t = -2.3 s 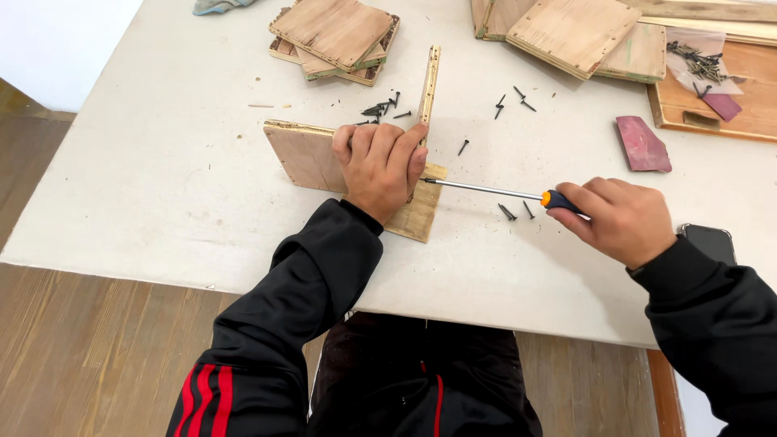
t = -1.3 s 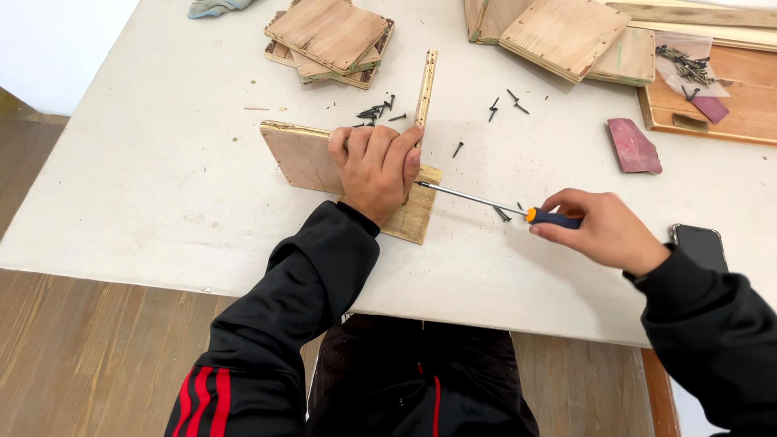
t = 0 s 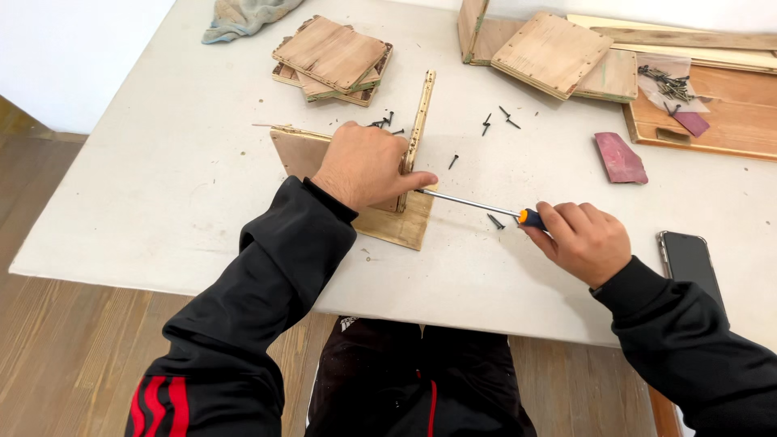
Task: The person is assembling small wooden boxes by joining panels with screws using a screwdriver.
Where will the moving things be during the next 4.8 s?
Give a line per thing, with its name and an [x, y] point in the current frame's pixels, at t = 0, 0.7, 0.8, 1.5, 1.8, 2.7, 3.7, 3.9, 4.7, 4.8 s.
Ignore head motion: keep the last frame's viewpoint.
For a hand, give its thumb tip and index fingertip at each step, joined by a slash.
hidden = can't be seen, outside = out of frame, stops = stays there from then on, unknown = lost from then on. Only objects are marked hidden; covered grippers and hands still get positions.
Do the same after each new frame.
screwdriver with blue and orange handle: [512, 214] [509, 228] [512, 224] [512, 226] [506, 236] [505, 237] [513, 223] [508, 227] [506, 232] [504, 236]
left hand: [436, 182]/[389, 165] [421, 154]/[388, 164] stops
right hand: [531, 227]/[543, 207] [526, 247]/[535, 240] [524, 238]/[544, 218] [526, 240]/[548, 231] [522, 246]/[531, 265] [520, 246]/[517, 267] [526, 234]/[549, 216] [525, 247]/[535, 233] [521, 247]/[523, 253] [520, 246]/[521, 270]

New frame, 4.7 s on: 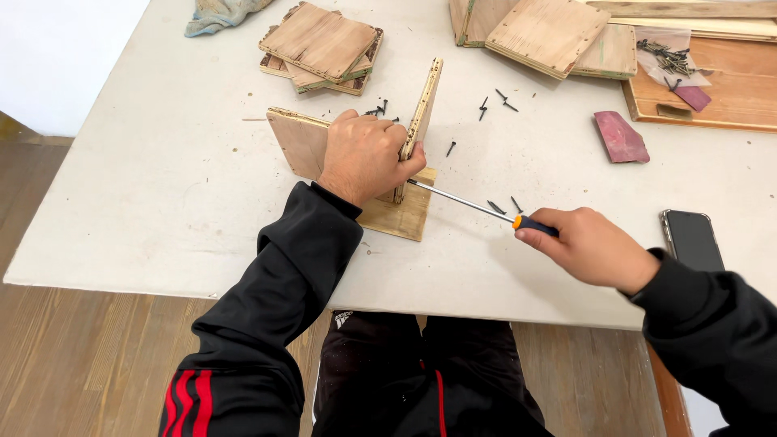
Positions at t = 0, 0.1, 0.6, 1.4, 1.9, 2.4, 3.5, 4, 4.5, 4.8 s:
screwdriver with blue and orange handle: [507, 218] [506, 223] [511, 211] [510, 212] [511, 203] [505, 225] [509, 209] stops
right hand: [523, 233]/[526, 239] [523, 231]/[524, 256] [522, 225]/[548, 210] [523, 228]/[542, 210] [528, 213]/[547, 202] [517, 235]/[519, 257] [521, 223]/[539, 204] [519, 218]/[526, 235] [512, 222]/[546, 216] [517, 224]/[542, 223]

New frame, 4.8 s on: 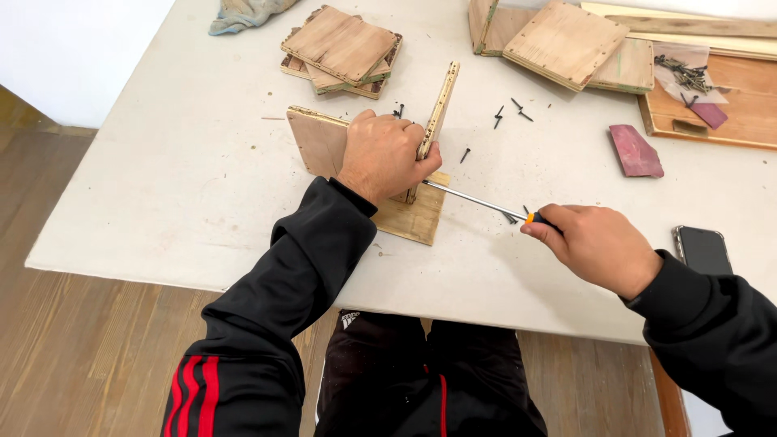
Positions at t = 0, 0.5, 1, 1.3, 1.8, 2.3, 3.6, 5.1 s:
screwdriver with blue and orange handle: [520, 217] [520, 223] [504, 239] [502, 238] [500, 235] [502, 226] [501, 224] [532, 203]
left hand: [433, 139]/[405, 153] [433, 140]/[405, 154] [435, 143]/[412, 150] [436, 143]/[413, 150] [435, 144]/[412, 151] [431, 145]/[408, 150] [429, 143]/[406, 151] [434, 161]/[399, 148]
right hand: [530, 230]/[554, 230] [531, 235]/[536, 241] [516, 253]/[523, 239] [513, 252]/[521, 236] [512, 243]/[518, 233] [513, 235]/[524, 227] [509, 234]/[524, 230] [541, 217]/[555, 203]

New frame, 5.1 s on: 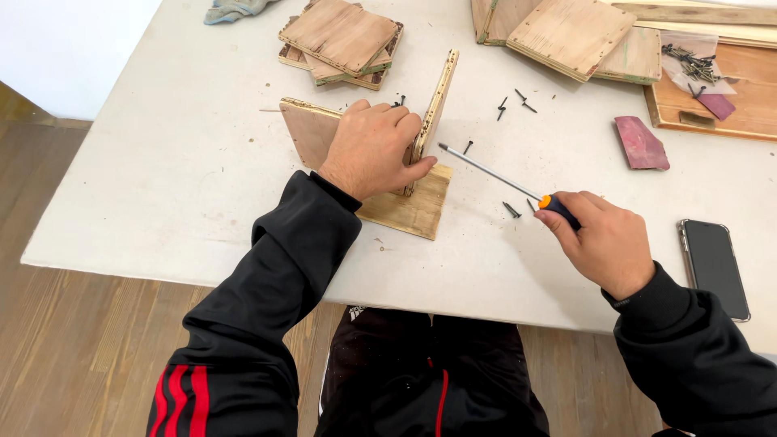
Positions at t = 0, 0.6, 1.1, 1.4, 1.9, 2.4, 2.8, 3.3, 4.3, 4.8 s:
screwdriver with blue and orange handle: [534, 198] [525, 200] [527, 199] [529, 196] [533, 198] [524, 214] [566, 197] stops
L-shaped assembly of two plywood panels: [387, 141] [387, 141] [385, 140] [385, 140] [385, 140] [387, 140] [387, 140] [390, 148] [427, 184] [407, 160]
left hand: [434, 156]/[398, 143] [440, 154]/[399, 143] [441, 150]/[399, 141] [440, 149]/[400, 142] [444, 147]/[400, 140] [445, 151]/[399, 142] [439, 139]/[397, 145] [433, 160]/[402, 159] [430, 239]/[421, 212] [357, 154]/[325, 150]
right hand: [544, 213]/[558, 198] [531, 216]/[546, 201] [532, 213]/[551, 199] [534, 211]/[555, 194] [541, 213]/[558, 221] [535, 216]/[527, 248] [583, 222]/[586, 209] [585, 218]/[600, 205] [468, 196]/[467, 186] [463, 196]/[467, 200]

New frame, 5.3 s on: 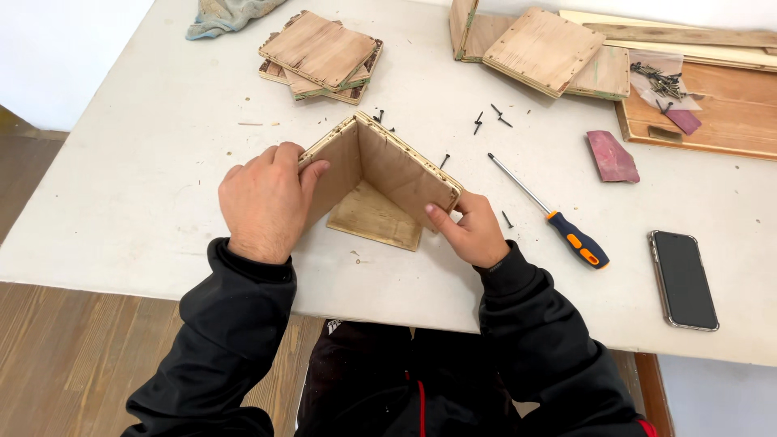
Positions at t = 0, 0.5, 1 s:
left hand: [321, 165]/[294, 162] [282, 100]/[274, 106] [328, 92]/[327, 56]
right hand: [430, 205]/[426, 197] [424, 206]/[429, 212] [426, 212]/[430, 217]

